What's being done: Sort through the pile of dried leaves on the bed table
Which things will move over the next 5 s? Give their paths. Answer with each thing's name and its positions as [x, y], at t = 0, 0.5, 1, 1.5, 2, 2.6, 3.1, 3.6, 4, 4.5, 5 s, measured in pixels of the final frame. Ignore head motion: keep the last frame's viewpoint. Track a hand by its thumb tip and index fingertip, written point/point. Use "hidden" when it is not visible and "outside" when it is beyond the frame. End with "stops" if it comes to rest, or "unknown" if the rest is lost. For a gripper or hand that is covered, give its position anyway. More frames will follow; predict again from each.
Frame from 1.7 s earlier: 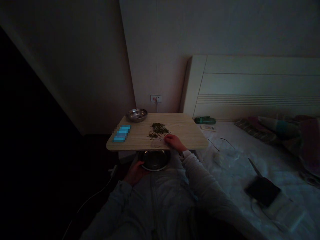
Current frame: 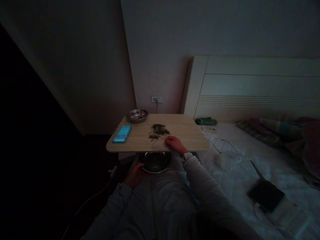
right hand: [165, 142]/[165, 144] [165, 142]/[166, 145] [163, 142]/[163, 143] [165, 139]/[163, 138] [167, 137]/[165, 137] [168, 136]/[166, 135] [166, 137]/[165, 137] [166, 138]/[165, 139] stops

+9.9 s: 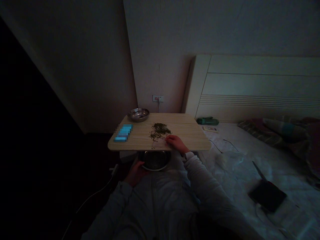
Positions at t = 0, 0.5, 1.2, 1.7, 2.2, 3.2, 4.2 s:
right hand: [166, 141]/[165, 143] [165, 141]/[165, 144] [165, 142]/[164, 144] [165, 142]/[164, 144] [165, 142]/[164, 144] [167, 137]/[166, 139] [167, 137]/[166, 135]

